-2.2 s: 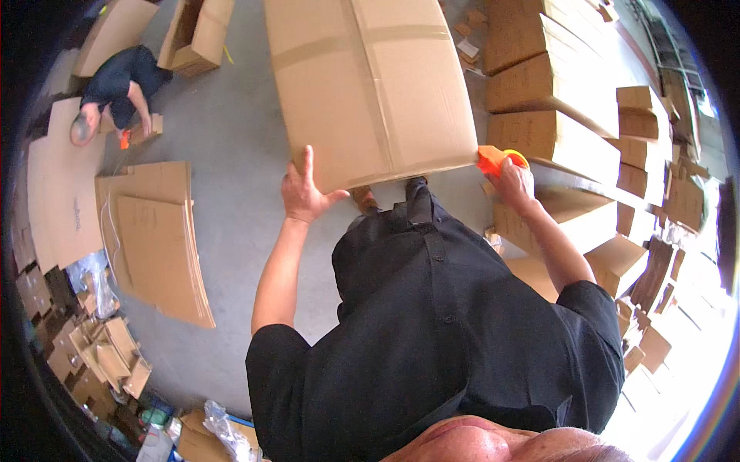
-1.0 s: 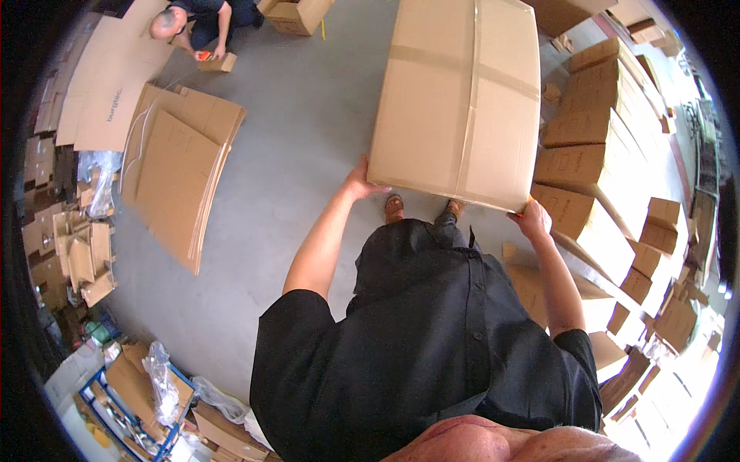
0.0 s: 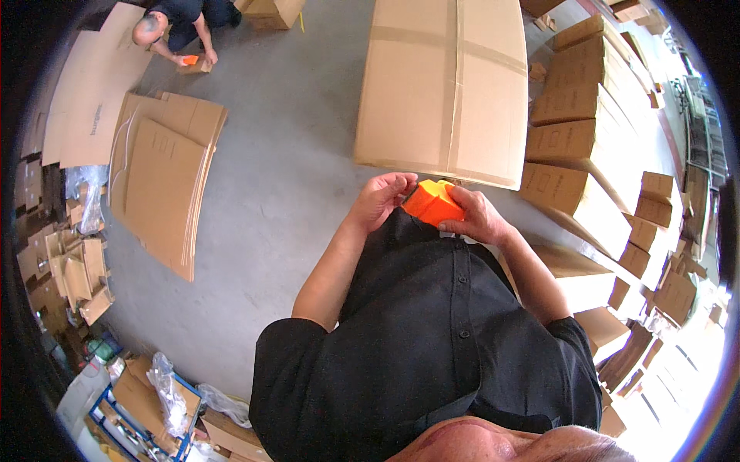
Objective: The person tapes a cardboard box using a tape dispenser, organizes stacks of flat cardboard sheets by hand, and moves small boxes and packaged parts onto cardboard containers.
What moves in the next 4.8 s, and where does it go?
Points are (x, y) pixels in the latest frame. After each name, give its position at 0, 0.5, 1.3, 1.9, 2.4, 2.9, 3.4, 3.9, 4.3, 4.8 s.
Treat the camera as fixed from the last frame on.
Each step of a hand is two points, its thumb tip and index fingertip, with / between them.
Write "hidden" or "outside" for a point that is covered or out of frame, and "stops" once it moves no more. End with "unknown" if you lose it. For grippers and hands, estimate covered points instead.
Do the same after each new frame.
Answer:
orange tape dispenser: (434, 203) (419, 220) (459, 200) (448, 208) (534, 220) (531, 162) (489, 142) (481, 148) (478, 154) (460, 176)
left hand: (404, 176)/(414, 180) (395, 198)/(403, 201) (342, 147)/(340, 143) (366, 129)/(357, 146) (350, 133)/(340, 145) (348, 130)/(336, 141) (414, 188)/(418, 179) (401, 188)/(398, 183) (406, 192)/(404, 191) (428, 155)/(434, 160)
right hand: (442, 226)/(453, 205) (432, 243)/(436, 217) (455, 218)/(467, 205) (445, 229)/(458, 216) (525, 227)/(536, 227) (519, 168)/(532, 170) (487, 152)/(497, 154) (485, 160)/(492, 156) (484, 168)/(491, 159) (476, 189)/(473, 176)

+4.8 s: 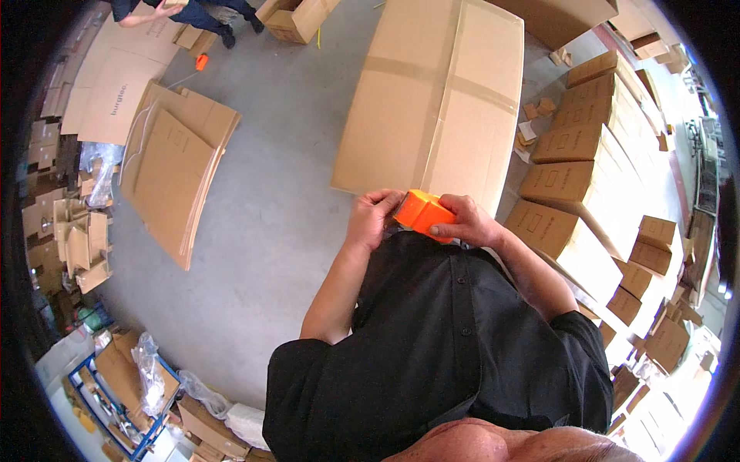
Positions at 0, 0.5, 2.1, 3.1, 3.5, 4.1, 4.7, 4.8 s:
orange tape dispenser: (424, 215) (453, 214) (480, 222) (528, 206) (482, 125) (445, 105) outside outside
large open-ended cardboard box: (434, 104) (434, 104) (419, 97) (327, 138) (302, 203) (329, 201) (515, 44) (532, 32)
left hand: (396, 192)/(403, 197) (323, 170)/(326, 174) (324, 155)/(323, 166) (261, 251)/(248, 243) (212, 302)/(218, 299) (226, 280)/(232, 276) (353, 150)/(347, 138) (323, 180)/(320, 179)
right hand: (434, 230)/(437, 215) (457, 223)/(468, 218) (486, 237)/(491, 234) (524, 204)/(541, 204) (455, 133)/(465, 122) (445, 124)/(440, 118) outside outside

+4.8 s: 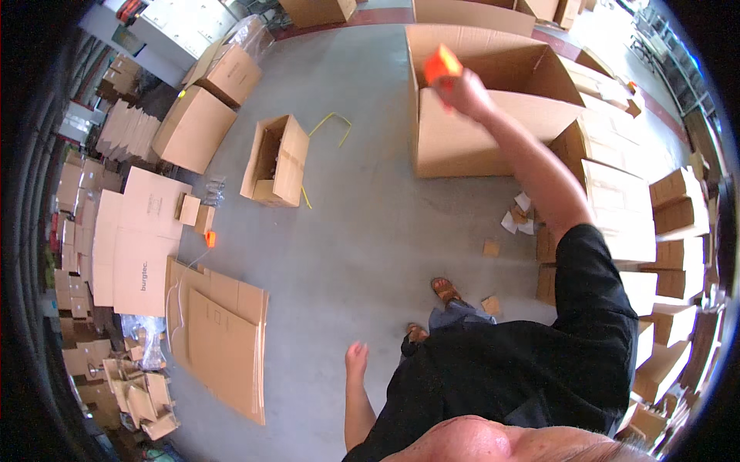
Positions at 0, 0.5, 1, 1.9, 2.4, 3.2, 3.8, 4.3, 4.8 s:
orange tape dispenser: (443, 69) (437, 261) (381, 260) (302, 294) (287, 305) (398, 339) (362, 331) (334, 331) (353, 393)
left hand: (366, 346)/(363, 344) (390, 382)/(392, 386) (342, 369)/(346, 371) (276, 381)/(280, 386) (277, 366)/(283, 372) (286, 348)/(286, 350) (282, 326)/(281, 329) (269, 336)/(269, 338) (269, 296)/(266, 298)
right hand: (438, 92)/(444, 93) (433, 267)/(438, 264) (376, 268)/(380, 265) (300, 302)/(307, 298) (288, 314)/(292, 312) (389, 343)/(389, 339) (357, 341)/(359, 339) (324, 336)/(328, 333) (345, 388)/(350, 387)

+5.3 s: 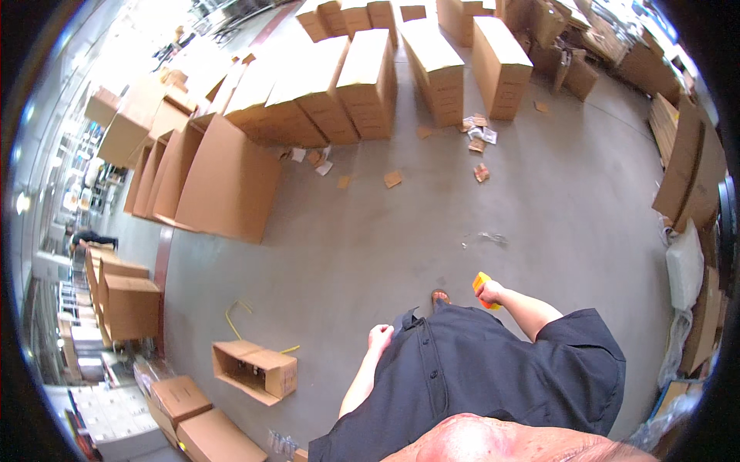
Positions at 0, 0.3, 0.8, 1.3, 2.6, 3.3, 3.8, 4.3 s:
orange tape dispenser: (484, 290) (487, 276) (501, 226) (512, 184) (457, 68) (465, 68) (441, 69) (426, 84)
narrow sealed cardboard box: (434, 69) (434, 69) (434, 69) (434, 69) (434, 69) (425, 75) (414, 70) (399, 77)
left hand: (390, 328)/(390, 328) (399, 279)/(401, 279) (413, 78)/(445, 74) (466, 10)/(486, 11) (389, 134)/(389, 138) (424, 91)/(420, 105) (402, 82)/(392, 92) (414, 103)/(393, 102)
right hand: (481, 301)/(477, 300) (482, 287)/(478, 285) (498, 239)/(493, 235) (507, 199)/(502, 197) (454, 85)/(453, 87) (453, 82)/(463, 89) (429, 84)/(438, 91) (425, 97)/(423, 99)

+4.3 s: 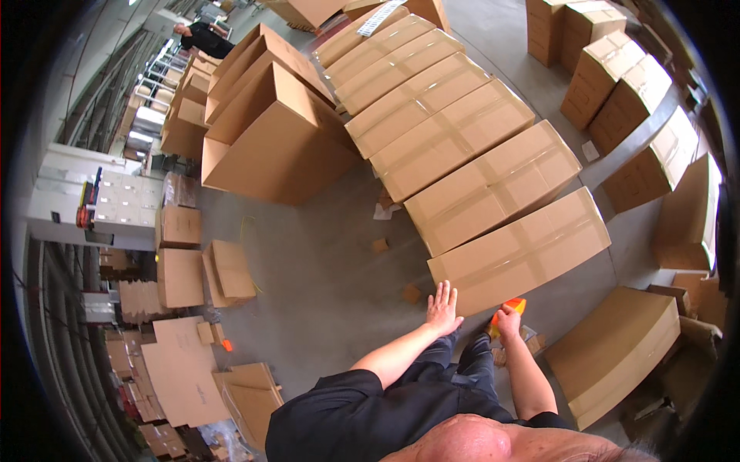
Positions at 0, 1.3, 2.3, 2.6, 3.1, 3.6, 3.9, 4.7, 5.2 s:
orange tape dispenser: (509, 315) (528, 245) (541, 254) stops
left hand: (463, 318)/(455, 288) (472, 323)/(458, 317) (457, 327)/(447, 331) (477, 319)/(467, 325) (574, 286)/(565, 280) (604, 246)/(597, 248) (630, 208)/(624, 213) (656, 174)/(650, 176) (668, 158)/(663, 158)
right hand: (499, 311)/(500, 305) (525, 268)/(524, 268) (560, 360)/(559, 371) (568, 359)/(567, 369) (614, 352)/(611, 356) (644, 299)/(641, 302) (679, 278)/(675, 281) (700, 218)/(699, 222) (693, 244)/(692, 246)

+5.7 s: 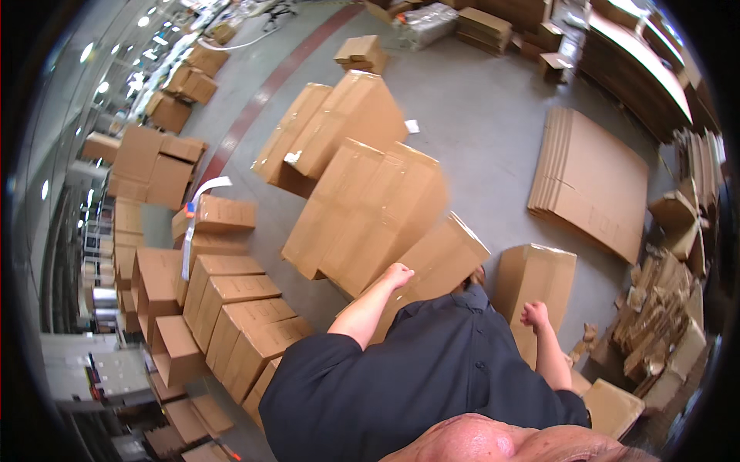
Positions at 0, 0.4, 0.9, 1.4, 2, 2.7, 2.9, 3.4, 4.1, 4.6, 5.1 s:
left hand: (413, 272)/(410, 277) (401, 285)/(398, 291) (439, 203)/(437, 208) (463, 147)/(458, 150) (473, 93)/(470, 97) (494, 58)/(491, 61) (499, 54)/(497, 57) (523, 40)/(521, 42) (577, 39)/(575, 37) (610, 69)/(607, 69) (637, 88)/(633, 87)
right hand: (525, 305)/(525, 309) (527, 269)/(526, 272) (540, 259)/(540, 265) (554, 206)/(553, 211) (557, 138)/(557, 143) (568, 97)/(567, 98) (561, 104)/(560, 106) (554, 93)/(552, 96) (597, 84)/(595, 84) (625, 113)/(624, 110) (636, 130)/(635, 127)

